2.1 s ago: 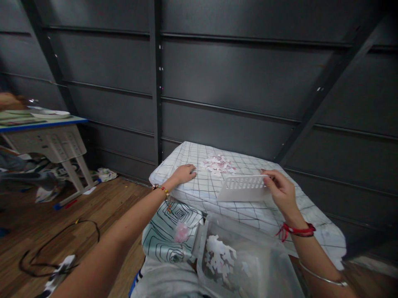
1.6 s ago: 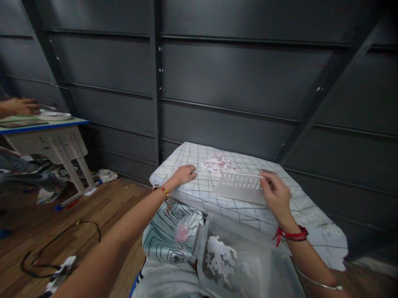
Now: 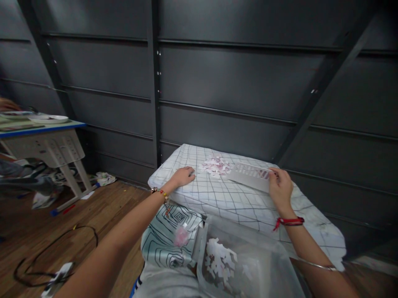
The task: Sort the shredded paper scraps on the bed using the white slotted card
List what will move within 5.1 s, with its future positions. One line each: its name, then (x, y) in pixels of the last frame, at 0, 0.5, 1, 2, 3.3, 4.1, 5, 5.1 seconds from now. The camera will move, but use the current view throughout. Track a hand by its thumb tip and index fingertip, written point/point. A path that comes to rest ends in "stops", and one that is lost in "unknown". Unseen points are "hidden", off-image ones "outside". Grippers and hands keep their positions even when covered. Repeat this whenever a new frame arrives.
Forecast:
white slotted card: (250, 175) (250, 176) (248, 174) (248, 174) (242, 173) (244, 171) (242, 175) (242, 176)
right hand: (271, 172)/(267, 170) (270, 173)/(266, 171) (266, 170)/(263, 169) (266, 170)/(261, 168) (261, 169)/(257, 168) (263, 167)/(259, 166) (260, 170)/(257, 169) (259, 172)/(256, 170)

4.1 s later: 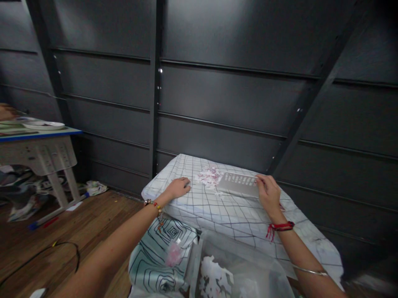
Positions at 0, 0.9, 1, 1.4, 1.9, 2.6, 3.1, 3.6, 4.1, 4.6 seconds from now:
white slotted card: (239, 184) (238, 187) (238, 189) (243, 190) (233, 198) (222, 205) (206, 215) (228, 195) (226, 202) (225, 203)
right hand: (258, 180)/(254, 178) (255, 183)/(252, 181) (254, 184)/(251, 183) (262, 186)/(259, 184) (250, 193)/(246, 190) (234, 202)/(229, 198) (220, 211)/(214, 207) (244, 193)/(241, 189) (237, 190)/(236, 187) (182, 241)/(180, 241)

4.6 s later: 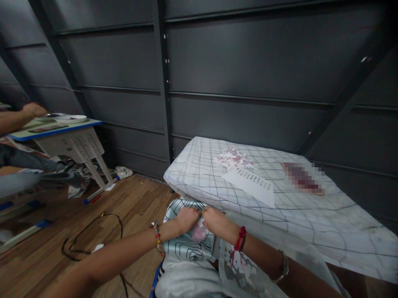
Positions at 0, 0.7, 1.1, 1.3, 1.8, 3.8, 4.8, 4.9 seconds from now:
left hand: (195, 217)/(198, 219) (191, 222)/(193, 222) (192, 222)/(194, 222) (193, 222)/(198, 221) (191, 219)/(194, 221) (183, 215)/(186, 214) (188, 228)/(188, 225) (188, 227)/(189, 226)
right hand: (206, 220)/(204, 220) (198, 226)/(200, 218) (205, 217)/(204, 219) (205, 217)/(204, 220) (197, 226)/(199, 218) (188, 229)/(190, 223) (204, 218)/(204, 222) (203, 218)/(203, 222)

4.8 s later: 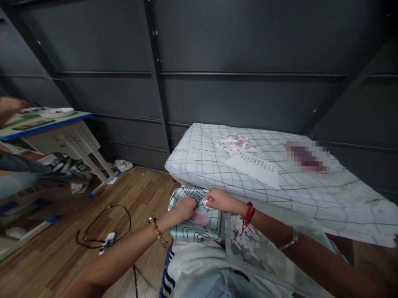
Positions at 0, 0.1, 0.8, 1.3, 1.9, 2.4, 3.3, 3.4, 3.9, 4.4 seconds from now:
white slotted card: (254, 168) (254, 168) (254, 168) (254, 168) (254, 168) (254, 168) (254, 168) (254, 168) (265, 165) (275, 159)
small clear bag with pink contents: (201, 216) (201, 216) (202, 216) (203, 216) (203, 216) (202, 217) (215, 217) stops
small white paper scrap: (206, 203) (205, 203) (200, 203) (204, 201) (201, 202) (202, 204) (231, 145) hidden hidden hidden
left hand: (193, 213)/(193, 210) (193, 212)/(194, 211) (194, 206)/(198, 208) (195, 205)/(201, 204) (199, 206)/(201, 203) (198, 210)/(200, 204) (228, 143)/(230, 146) (223, 143)/(224, 146) (210, 150)/(208, 150) (207, 150)/(207, 149)
right hand: (208, 203)/(209, 207) (208, 203)/(208, 206) (203, 203)/(203, 206) (206, 202)/(206, 204) (203, 204)/(202, 205) (204, 203)/(204, 206) (232, 147)/(234, 144) (236, 147)/(238, 144) (250, 155)/(251, 154) (257, 151)/(261, 153)

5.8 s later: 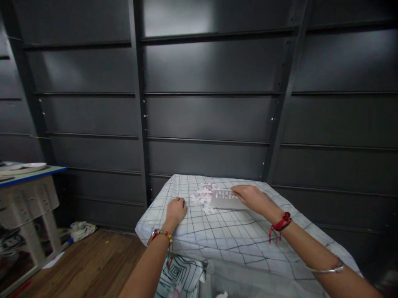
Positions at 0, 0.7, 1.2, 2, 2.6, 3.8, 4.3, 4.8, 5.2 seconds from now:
white slotted card: (229, 199) (231, 201) (233, 207) (234, 212) (229, 219) (223, 205) (232, 208) (232, 202) (233, 199)
left hand: (183, 204)/(184, 203) (183, 204)/(184, 203) (183, 204)/(184, 203) (183, 205)/(184, 203) (184, 210)/(184, 206) (198, 209)/(194, 201) (199, 213)/(196, 204) (205, 223)/(200, 206) (205, 223)/(200, 206)
right hand: (233, 193)/(233, 197) (232, 195)/(232, 200) (236, 200)/(238, 206) (241, 203)/(243, 209) (236, 210)/(239, 217) (229, 195)/(231, 199) (238, 198)/(238, 202) (241, 198)/(242, 203) (243, 197)/(244, 201)

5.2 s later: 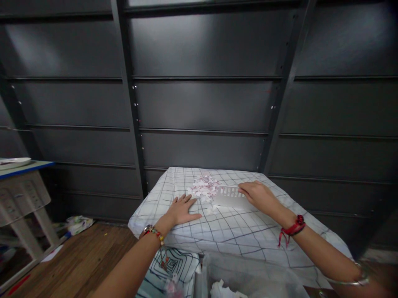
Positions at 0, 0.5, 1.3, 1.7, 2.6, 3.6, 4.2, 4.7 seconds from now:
white slotted card: (231, 196) (234, 202) (242, 207) (238, 206) (238, 207) (235, 209) (231, 216) (218, 227)
left hand: (201, 216)/(196, 200) (201, 216)/(196, 200) (202, 216)/(196, 200) (201, 216)/(197, 200) (201, 216)/(197, 201) (201, 215)/(197, 201) (198, 207)/(196, 200) (193, 204)/(191, 201)
right hand: (240, 189)/(241, 194) (243, 193)/(243, 198) (249, 197)/(249, 202) (248, 197)/(247, 203) (247, 200)/(247, 205) (249, 202)/(245, 207) (242, 207)/(244, 215) (229, 218)/(229, 227)

